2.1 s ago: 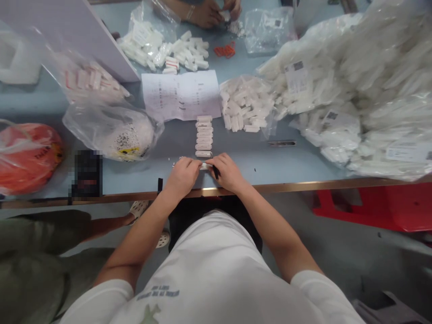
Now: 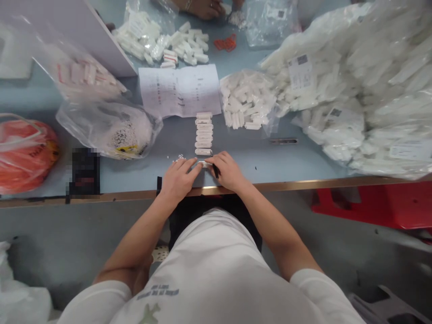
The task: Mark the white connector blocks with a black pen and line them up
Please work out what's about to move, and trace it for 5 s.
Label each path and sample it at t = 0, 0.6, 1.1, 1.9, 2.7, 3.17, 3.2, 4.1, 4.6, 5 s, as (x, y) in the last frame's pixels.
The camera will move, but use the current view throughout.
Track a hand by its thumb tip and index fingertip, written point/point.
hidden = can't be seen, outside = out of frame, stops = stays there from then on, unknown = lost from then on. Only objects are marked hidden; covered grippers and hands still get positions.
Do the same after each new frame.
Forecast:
black pen: (215, 170) (215, 170) (216, 170) (215, 170) (215, 170) (215, 170) (216, 170) (216, 169) (224, 164) (221, 163)
left hand: (193, 170)/(201, 165) (179, 161)/(179, 160) (182, 158)/(182, 159) (192, 164)/(197, 160) (200, 165)/(202, 166) (199, 166)/(202, 166) (199, 167)/(202, 166) (197, 171)/(204, 167) (203, 169)/(199, 160) (204, 169)/(201, 164)

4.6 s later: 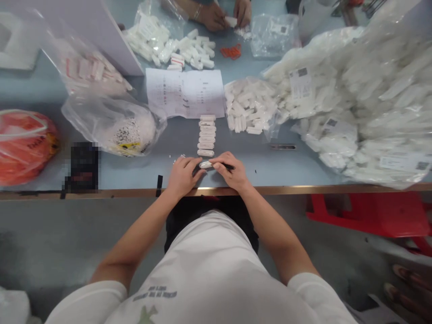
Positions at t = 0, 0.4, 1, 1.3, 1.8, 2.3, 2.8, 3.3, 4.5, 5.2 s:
black pen: (226, 166) (223, 164) (221, 164) stops

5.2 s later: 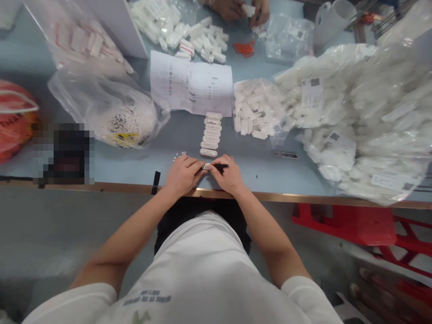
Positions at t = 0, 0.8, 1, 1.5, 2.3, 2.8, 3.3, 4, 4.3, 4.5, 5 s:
black pen: (220, 167) (229, 166) (231, 167) (228, 169) (222, 170) (221, 170) (221, 170) (232, 169) (239, 167) (236, 167) (232, 165)
white connector block: (207, 167) (210, 167) (210, 167) (210, 167) (211, 167) (215, 167) stops
left hand: (206, 170)/(204, 165) (189, 161)/(187, 156) (174, 153)/(175, 153) (175, 154)/(175, 154) (201, 167)/(202, 166) (212, 166)/(213, 166) (212, 168)/(215, 165) (210, 170)/(214, 167) (213, 171)/(211, 160) (213, 170)/(211, 162) (214, 170)/(211, 164)
right hand: (208, 165)/(209, 167) (222, 163)/(216, 160) (223, 162)/(217, 160) (223, 165)/(216, 160) (214, 169)/(214, 164) (215, 169)/(215, 164) (216, 169)/(215, 163) (225, 165)/(220, 157) (229, 164)/(223, 163) (226, 165)/(224, 165) (223, 163)/(222, 168)

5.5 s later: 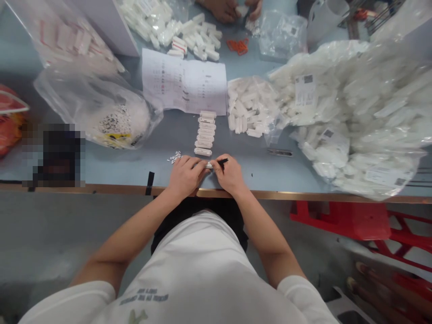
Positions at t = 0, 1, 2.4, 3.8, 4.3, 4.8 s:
black pen: (221, 163) (229, 161) (216, 168) (217, 168) (227, 163) (227, 163)
left hand: (207, 169)/(206, 164) (177, 154)/(176, 153) (206, 164)/(207, 164) (204, 168)/(208, 167) (205, 170)/(204, 161) (205, 171)/(203, 163)
right hand: (211, 160)/(213, 165) (219, 159)/(219, 162) (212, 168)/(208, 161) (215, 170)/(208, 159) (222, 164)/(219, 151) (217, 162)/(214, 163)

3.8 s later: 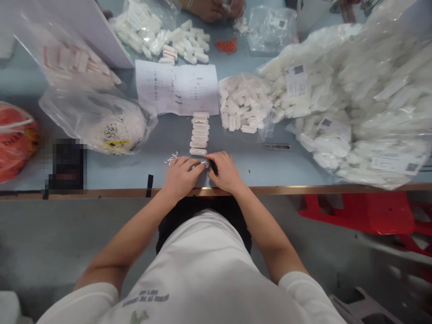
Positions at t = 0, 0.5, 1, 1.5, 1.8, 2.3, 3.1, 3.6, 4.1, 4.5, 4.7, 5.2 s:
black pen: (213, 167) (222, 162) (221, 161) (220, 161) (216, 161) (218, 161) (225, 155) (226, 155) (233, 155) (233, 157) (234, 157) (246, 142)
white connector block: (205, 164) (204, 165) (203, 165) (203, 165) (203, 165) (204, 164) (202, 164) (204, 152) (200, 151) stops
left hand: (200, 168)/(204, 167) (201, 170)/(200, 161) (201, 170)/(200, 163) (201, 171)/(200, 164) (201, 170)/(200, 165) (201, 171)/(199, 164) (198, 168)/(198, 161) (198, 156)/(202, 151) (189, 160)/(192, 152) (181, 120)/(181, 121) (186, 117)/(187, 119) (174, 138)/(174, 136)
right hand: (211, 169)/(204, 159) (216, 162)/(213, 149) (211, 161)/(210, 162) (209, 161)/(209, 163) (206, 160)/(208, 164) (209, 160)/(211, 162) (217, 154)/(218, 158) (217, 154)/(217, 158) (227, 152)/(222, 154) (227, 154)/(222, 152) (228, 152)/(224, 150) (243, 145)/(238, 134)

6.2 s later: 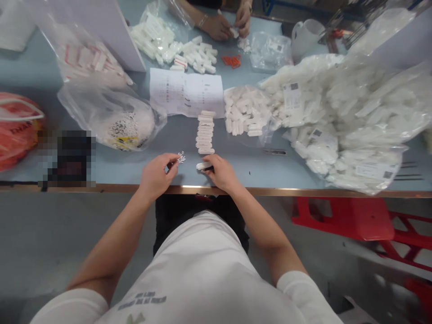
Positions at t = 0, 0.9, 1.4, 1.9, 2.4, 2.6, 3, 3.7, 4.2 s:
black pen: (209, 168) (211, 188) (225, 171) (225, 171) (213, 179) (213, 180) (211, 180) (213, 181) (215, 181)
left hand: (177, 164)/(178, 159) (197, 177)/(198, 169) (202, 169)/(198, 162) (200, 171)/(199, 167) (203, 172)/(200, 167) (203, 172)/(200, 168) (203, 172)/(201, 168) (202, 171)/(200, 168) (203, 172)/(198, 165)
right hand: (206, 169)/(202, 161) (205, 178)/(200, 176) (216, 166)/(214, 166) (215, 167)/(213, 166) (209, 169)/(205, 169) (209, 169)/(205, 170) (210, 169)/(205, 170) (213, 170)/(203, 165) (214, 169)/(206, 162)

